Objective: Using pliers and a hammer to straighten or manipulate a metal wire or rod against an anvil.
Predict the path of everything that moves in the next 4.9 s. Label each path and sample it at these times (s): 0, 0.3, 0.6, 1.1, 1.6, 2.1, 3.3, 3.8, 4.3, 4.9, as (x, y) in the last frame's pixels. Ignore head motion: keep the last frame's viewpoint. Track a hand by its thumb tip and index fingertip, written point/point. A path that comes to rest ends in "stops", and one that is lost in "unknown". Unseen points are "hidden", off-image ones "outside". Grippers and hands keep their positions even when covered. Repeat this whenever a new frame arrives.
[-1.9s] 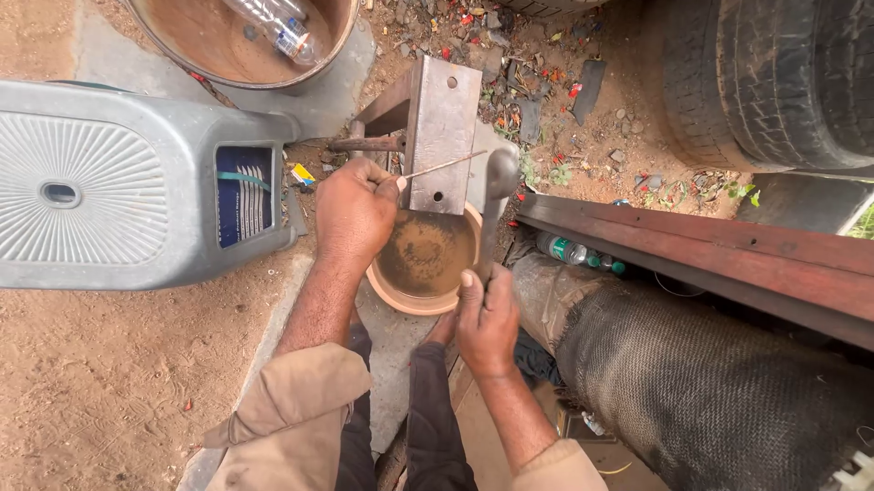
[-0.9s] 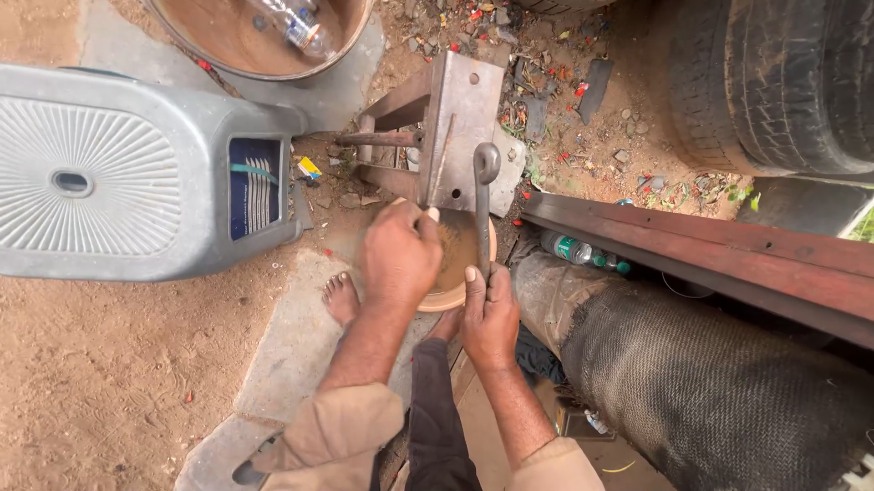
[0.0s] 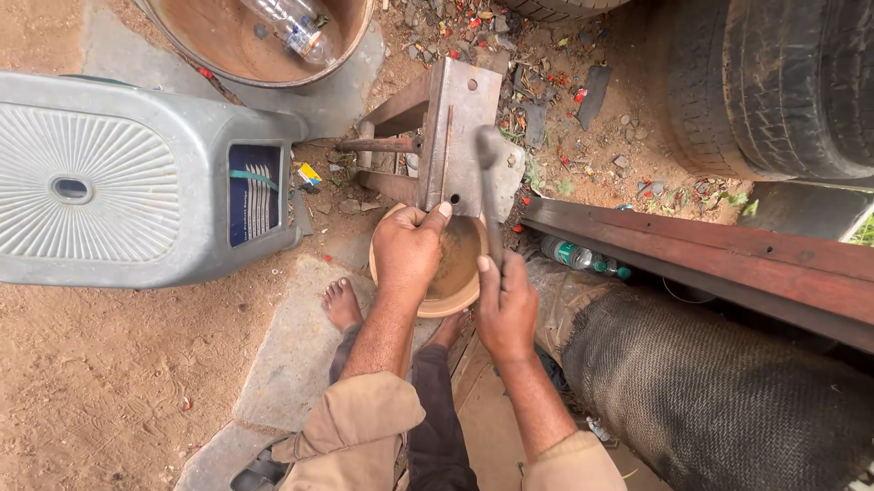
metal hammer: (489, 191) (475, 197) (471, 210) (503, 205) (472, 196) (471, 201) (481, 200) (497, 186) (522, 215) (504, 201)
right hand: (481, 260)/(489, 259) (479, 269)/(489, 267) (474, 276)/(481, 274) (488, 266)/(497, 263) (483, 259)/(493, 257) (484, 259)/(493, 257) (483, 260)/(491, 255) (487, 255)/(498, 252) (489, 266)/(498, 258) (477, 247)/(486, 241)

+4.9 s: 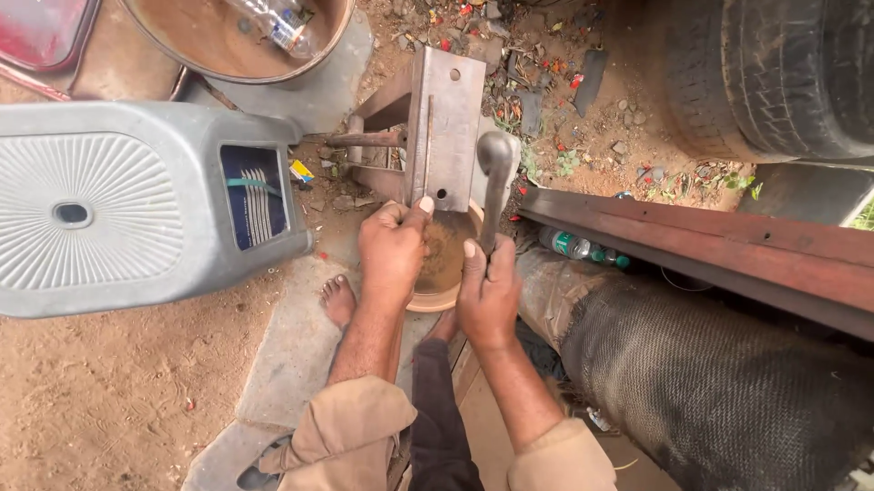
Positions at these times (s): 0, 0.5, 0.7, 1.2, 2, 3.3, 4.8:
metal hammer: (493, 194) (464, 182) (457, 188) (509, 193) (467, 170) (501, 213) (455, 195)
thin metal rod: (427, 145) (430, 148) (434, 151) (430, 139) (441, 160) (441, 145) (441, 145)
right hand: (466, 241)/(476, 234) (458, 236)/(471, 214) (462, 240)/(471, 229) (470, 241)/(478, 234) (459, 228)/(468, 230) (467, 255)/(476, 255) (456, 247)/(466, 257)

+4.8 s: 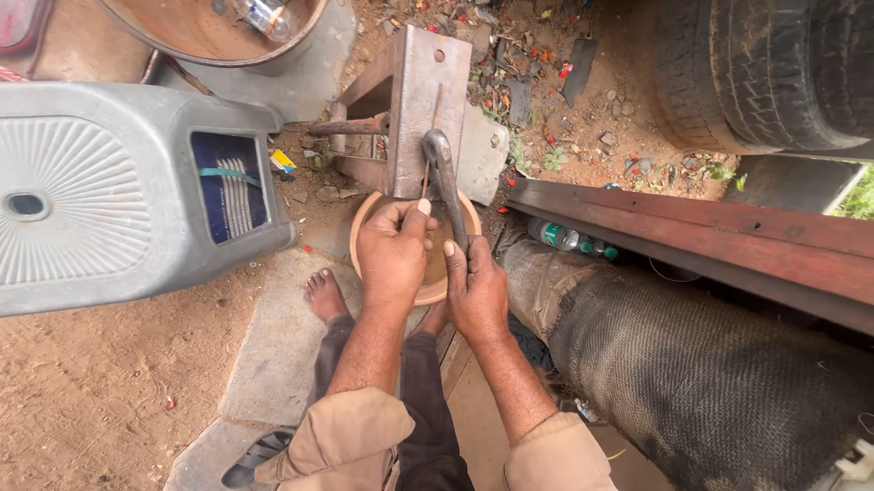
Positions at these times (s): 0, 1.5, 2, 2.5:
metal hammer: (448, 191) (481, 174) (502, 184) (467, 197)
right hand: (451, 243)/(462, 253) (463, 240)/(474, 248) (467, 233)/(478, 227) (466, 252)/(475, 260)

